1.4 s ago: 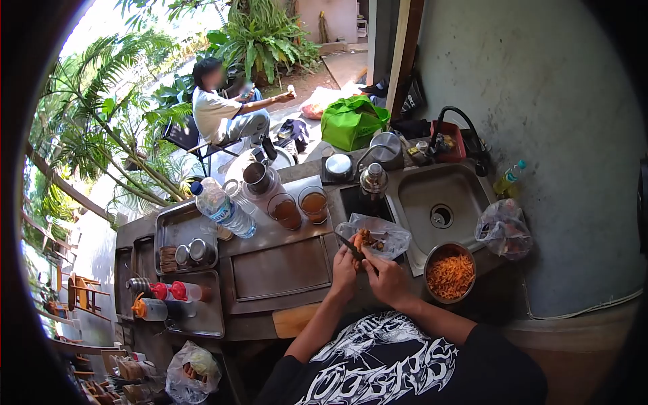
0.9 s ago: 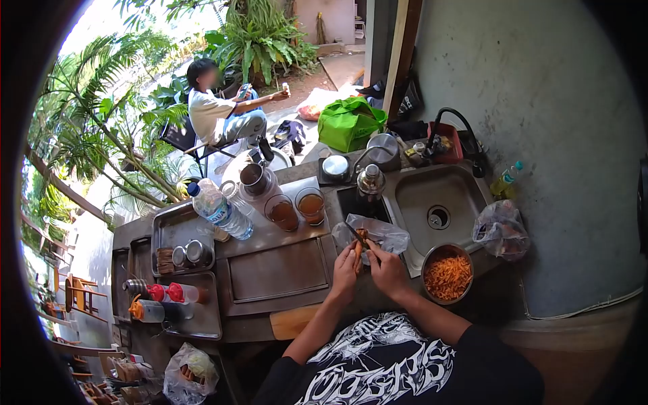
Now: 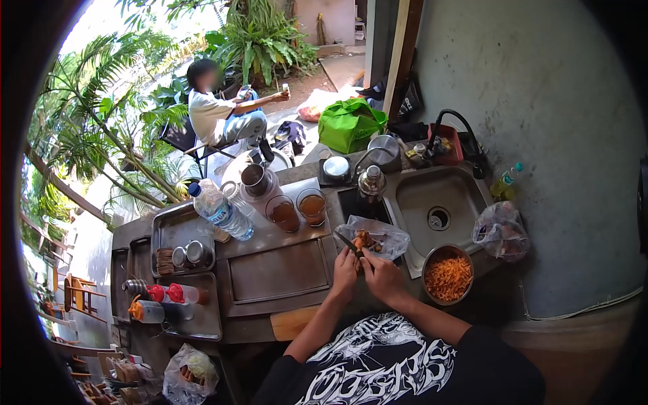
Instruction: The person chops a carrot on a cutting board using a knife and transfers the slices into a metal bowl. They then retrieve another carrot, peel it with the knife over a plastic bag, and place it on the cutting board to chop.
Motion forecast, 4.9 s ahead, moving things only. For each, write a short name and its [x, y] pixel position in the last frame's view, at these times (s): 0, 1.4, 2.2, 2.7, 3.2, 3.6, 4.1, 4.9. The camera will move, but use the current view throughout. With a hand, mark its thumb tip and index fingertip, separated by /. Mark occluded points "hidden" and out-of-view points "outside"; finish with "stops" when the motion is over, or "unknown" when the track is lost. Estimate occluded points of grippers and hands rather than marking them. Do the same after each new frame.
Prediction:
black kitchen knife: [352, 247] [346, 240] [353, 242] [354, 246] [352, 234] [356, 236] [351, 247] [349, 244]
right hand: [363, 261]/[364, 250] [357, 250]/[358, 237] [365, 255]/[365, 242] [366, 261]/[365, 247] [364, 251]/[364, 240] [364, 249]/[362, 241] [363, 260]/[364, 242] [360, 255]/[360, 243]

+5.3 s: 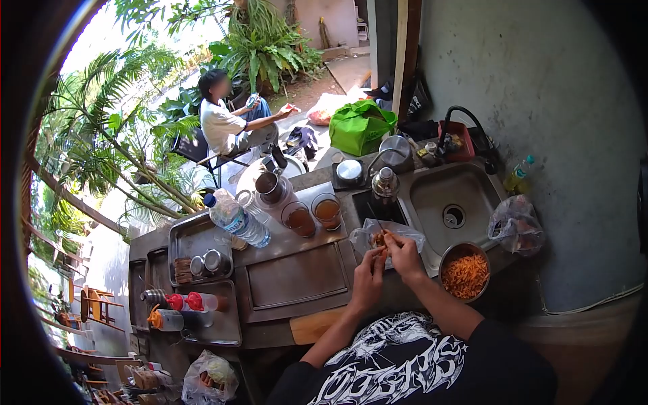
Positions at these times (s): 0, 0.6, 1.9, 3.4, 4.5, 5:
black kitchen knife: [384, 235] [383, 243] [374, 246] [369, 262] [371, 246] [371, 245]
small carrot: [385, 250] [372, 250] [376, 243] [369, 247] [377, 246] [378, 248]
left hand: [378, 256]/[378, 249] [372, 257]/[370, 243] [369, 241]/[373, 234] [365, 242]/[369, 238] [372, 246]/[377, 241] [372, 249]/[377, 244]
right hand: [385, 238]/[381, 234] [391, 250]/[396, 243] [381, 261]/[383, 244] [380, 274]/[382, 259] [380, 259]/[379, 250] [381, 260]/[380, 253]

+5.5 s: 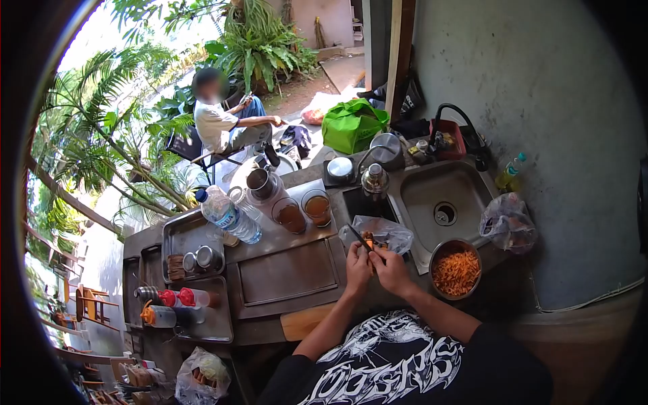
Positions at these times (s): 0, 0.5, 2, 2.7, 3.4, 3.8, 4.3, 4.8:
black kitchen knife: [361, 240] [356, 252] [370, 242] [369, 236] [366, 257] [368, 249] [362, 250] [364, 243]
small carrot: [369, 245] [363, 248] [358, 243] [381, 241] [366, 242] [373, 250] stops
left hand: [362, 245]/[366, 242] [353, 243]/[357, 240] [357, 242]/[354, 237] [376, 255]/[375, 243] [368, 259]/[361, 234] [373, 264]/[376, 248] [368, 260]/[372, 257] [371, 262]/[375, 252]
right hand: [371, 254]/[369, 250] [367, 263]/[366, 256] [383, 244]/[380, 237] [379, 247]/[378, 236] [378, 264]/[378, 241] [381, 258]/[379, 239] [374, 261]/[375, 247] [376, 254]/[377, 244]

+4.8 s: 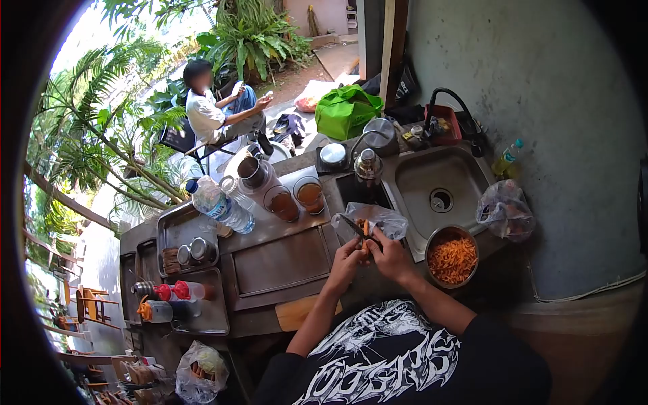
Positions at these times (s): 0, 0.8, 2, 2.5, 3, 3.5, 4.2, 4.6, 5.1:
black kitchen knife: [357, 230] [361, 232] [352, 242] [357, 241] [358, 226] [361, 220] [361, 218] [373, 227] [383, 235]
small carrot: [366, 236] [368, 249] [362, 249] [364, 251] [370, 242] [370, 239] [362, 243] [353, 249] [346, 261]
left hand: [364, 250]/[369, 240] [361, 238]/[367, 233] [358, 250]/[365, 251] [360, 249]/[367, 246] [366, 248]/[371, 241] [367, 245]/[370, 238] [360, 251]/[361, 242] [353, 256]/[353, 246] [348, 269]/[348, 263]
right hand: [370, 241]/[371, 231] [375, 245]/[371, 232] [368, 249]/[362, 234] [370, 246]/[368, 230] [373, 237]/[369, 226] [373, 233]/[369, 222] [370, 230]/[368, 224] [377, 244]/[374, 236] [383, 253]/[381, 253]

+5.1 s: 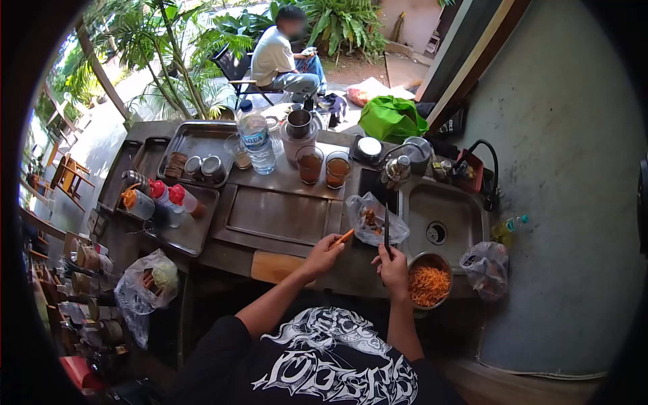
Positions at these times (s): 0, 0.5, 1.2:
black kitchen knife: [387, 231] [304, 259] [292, 275]
small carrot: [344, 238] [286, 266] [286, 272]
left hand: [343, 246]/[344, 241] [279, 270]/[283, 264] [283, 274]/[285, 269]
right hand: [380, 246]/[376, 246] [305, 274]/[304, 277] [287, 293]/[294, 298]

